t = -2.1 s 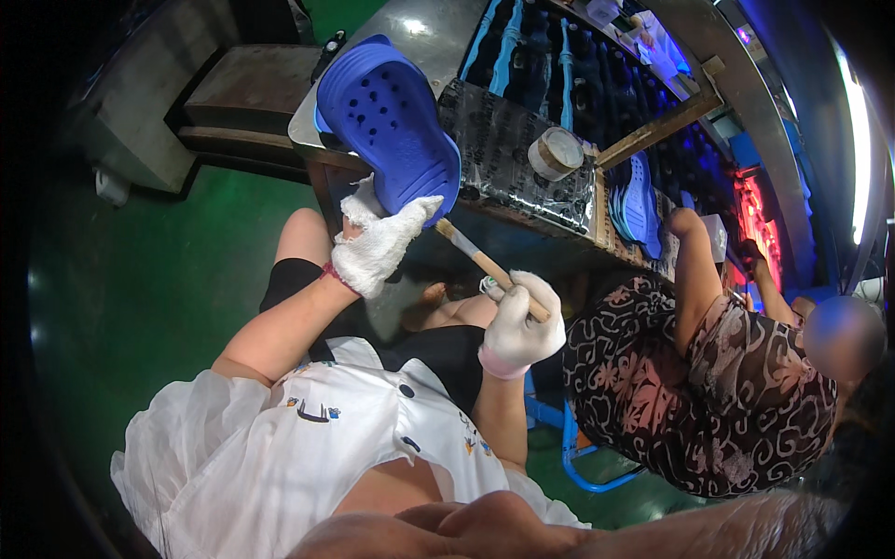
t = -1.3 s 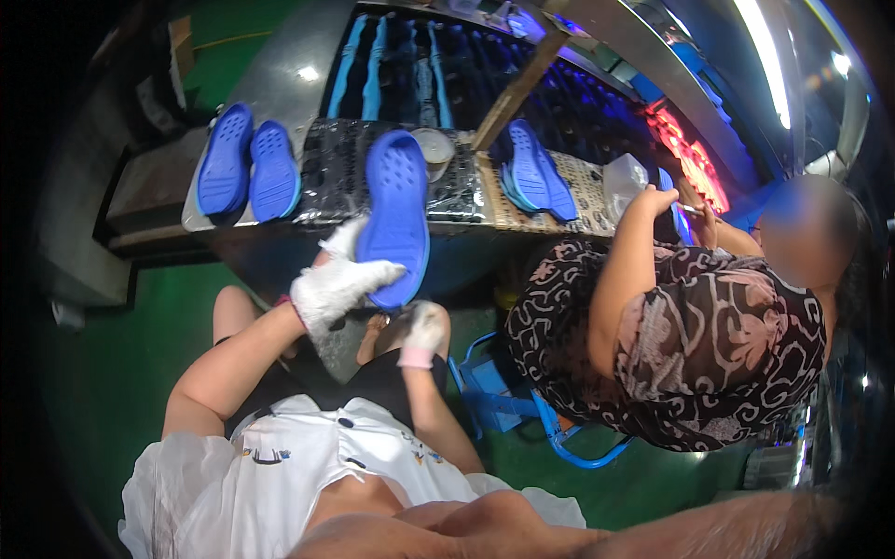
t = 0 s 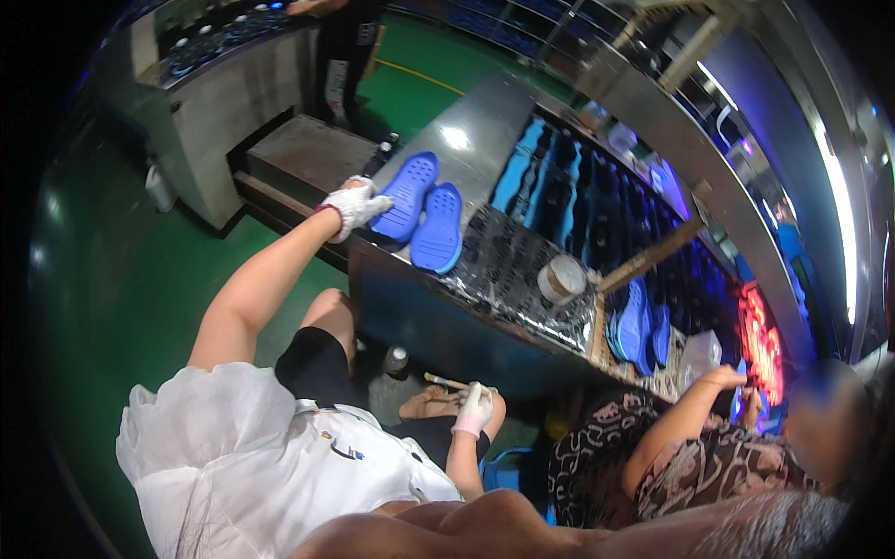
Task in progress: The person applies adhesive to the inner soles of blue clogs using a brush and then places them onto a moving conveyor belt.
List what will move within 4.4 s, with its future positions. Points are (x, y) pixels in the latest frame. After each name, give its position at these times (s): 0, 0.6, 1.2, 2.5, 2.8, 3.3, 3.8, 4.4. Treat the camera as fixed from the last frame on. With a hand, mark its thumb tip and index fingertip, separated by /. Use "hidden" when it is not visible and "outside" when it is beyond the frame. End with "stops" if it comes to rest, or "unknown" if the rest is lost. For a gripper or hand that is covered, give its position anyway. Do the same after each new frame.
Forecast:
wooden-handled glue brush: (450, 383) (500, 362) (478, 361) (520, 380) (493, 381) (464, 381) (460, 383) (586, 306)
stack of blue clog soles: (404, 196) (386, 208) (412, 244) (443, 258) (558, 358) (639, 324) stops
stack of blue clog soles: (438, 228) (438, 228) (438, 228) (438, 228) (438, 228) (438, 228) (447, 226) (421, 269)
left hand: (393, 205)/(373, 205) (403, 248)/(395, 236) (425, 301)/(413, 272) (448, 314)/(439, 289) (539, 374)/(525, 363) (601, 360)/(604, 341) (431, 278)/(440, 263) (387, 280)/(383, 266)
right hand: (477, 384)/(470, 386) (520, 383)/(520, 376) (490, 383)/(495, 376) (538, 406)/(542, 396) (483, 390)/(483, 391) (482, 386)/(476, 387) (483, 387)/(478, 389) (609, 329)/(614, 324)

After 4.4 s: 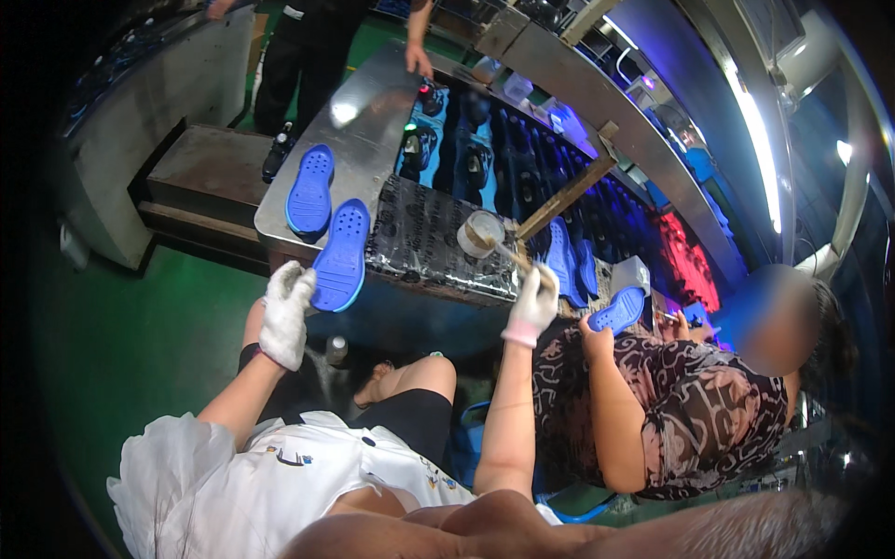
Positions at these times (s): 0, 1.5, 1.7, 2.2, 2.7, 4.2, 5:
wooden-handled glue brush: (506, 253) (436, 327) (429, 328) (425, 335) (464, 336) (423, 339) (407, 360)
stack of blue clog soles: (340, 256) (328, 241) (342, 245) (336, 249) (316, 234) (557, 258) (557, 258)
stack of blue clog soles: (310, 189) (310, 189) (310, 189) (310, 189) (310, 189) (310, 189) (271, 184)
left hand: (309, 276)/(301, 262) (363, 294)/(355, 273) (368, 295)/(354, 268) (370, 295)/(358, 284) (348, 264)/(340, 258) (559, 278)/(546, 276) (262, 180)/(253, 196)
right hand: (533, 270)/(537, 265) (456, 337)/(460, 328) (442, 333)/(449, 327) (439, 339)/(444, 334) (478, 356)/(485, 340) (406, 369)/(421, 352) (401, 371)/(405, 359)

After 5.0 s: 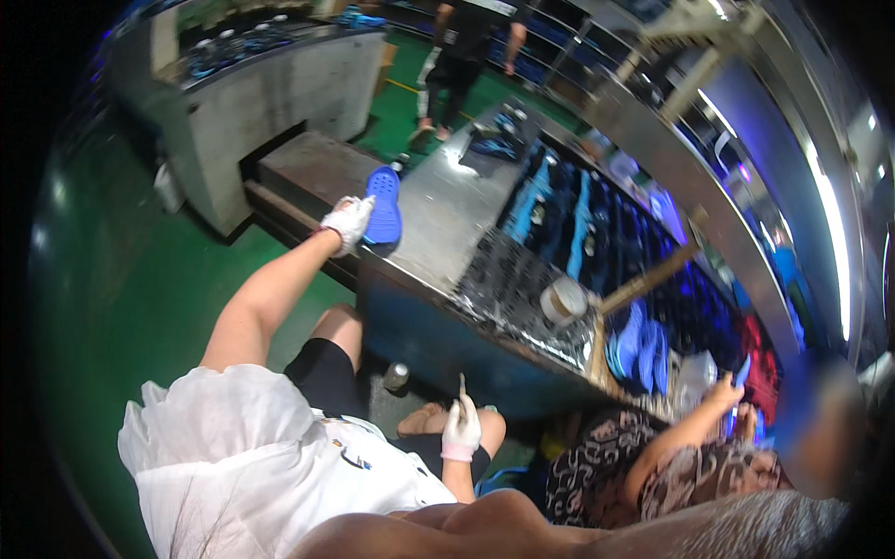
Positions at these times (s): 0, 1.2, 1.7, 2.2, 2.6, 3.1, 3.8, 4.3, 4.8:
wooden-handled glue brush: (463, 397) (474, 377) (478, 374) (476, 372) (474, 380) (522, 368) (574, 428) (557, 418) (586, 309)
stack of blue clog soles: (382, 205) (404, 261) (411, 263) (412, 266) (407, 262) (402, 262) (606, 365) (631, 334) (631, 334)
left hand: (374, 199)/(362, 211) (424, 306)/(412, 277) (429, 302)/(419, 283) (430, 307)/(420, 291) (423, 297)/(407, 272) (397, 267)/(403, 278) (600, 386)/(579, 361) (567, 325)/(554, 343) (464, 283)/(460, 283)
right hand: (453, 405)/(461, 396) (484, 399)/(489, 390) (495, 396)/(496, 385) (493, 395)/(491, 386) (490, 401)/(490, 391) (510, 407)/(526, 391) (539, 465)/(544, 453) (547, 456)/(562, 438) (592, 337)/(590, 332)

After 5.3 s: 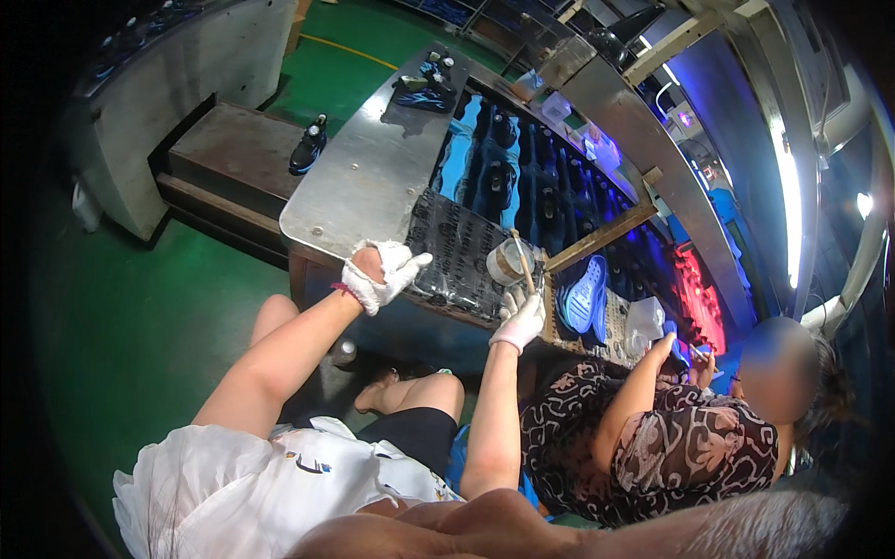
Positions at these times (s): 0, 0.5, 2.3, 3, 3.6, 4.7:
left hand: (425, 263)/(403, 270) (425, 264)/(406, 265) (387, 400)/(382, 395) (368, 385)/(361, 378) (359, 404)/(358, 396) (357, 410)/(356, 403)
right hand: (539, 295)/(532, 290) (358, 397)/(361, 396) (504, 324)/(503, 325) (432, 342)/(432, 340) (360, 370)/(364, 366) (356, 377)/(363, 368)

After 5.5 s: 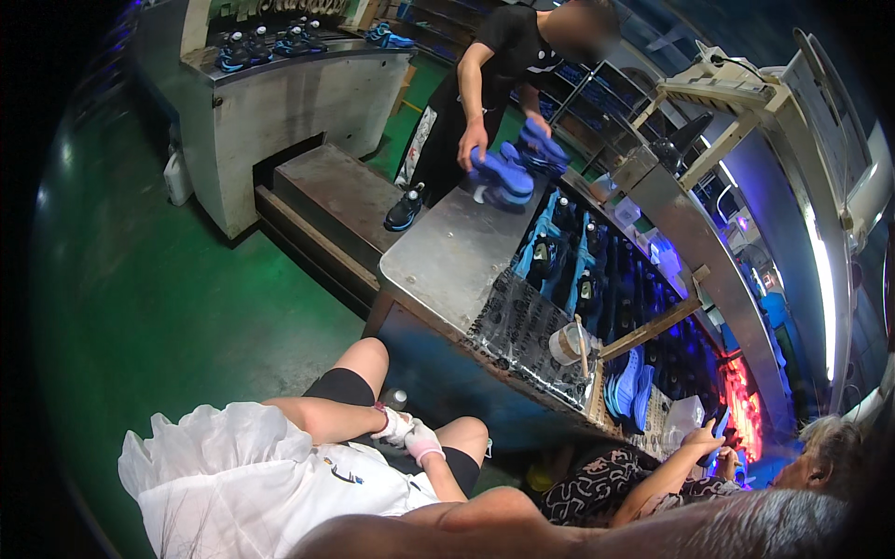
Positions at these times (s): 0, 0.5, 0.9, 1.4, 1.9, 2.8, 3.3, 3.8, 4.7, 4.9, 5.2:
right hand: (403, 429)/(401, 427) (402, 429)/(405, 427) (403, 429)/(404, 428) (398, 427)/(400, 426) (397, 432)/(398, 430) (405, 435)/(407, 433) (410, 435)/(412, 432) (412, 429)/(415, 426) outside outside (531, 415)/(545, 389)

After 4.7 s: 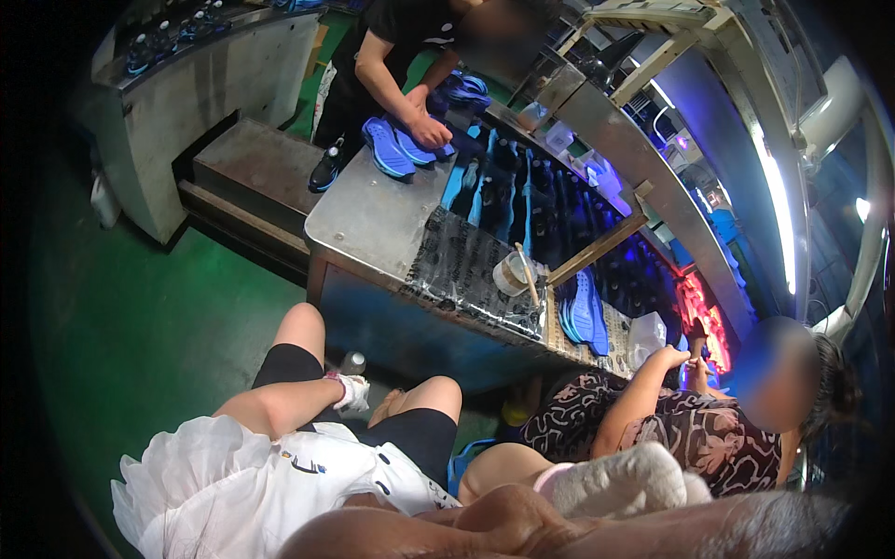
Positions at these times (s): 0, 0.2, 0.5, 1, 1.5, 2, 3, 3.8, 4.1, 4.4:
wooden-handled glue brush: (529, 275) (529, 275) (529, 275) (529, 275) (529, 275) (529, 275) (529, 275) (547, 276) (548, 276) (556, 274)
left hand: (365, 411)/(355, 406) (366, 409)/(353, 404) (364, 409)/(354, 406) (372, 411)/(363, 405) (371, 417)/(367, 406) (349, 405)/(357, 403) (376, 221)/(358, 210) (376, 221)/(362, 221) stops
right hand: outside/(630, 557) outside/(644, 509) (488, 356)/(497, 326) (432, 362)/(430, 353) (383, 384)/(381, 383) (371, 379)/(372, 374) (528, 317)/(529, 311) (558, 276)/(562, 277) (560, 276)/(567, 281) (573, 273)/(571, 279)

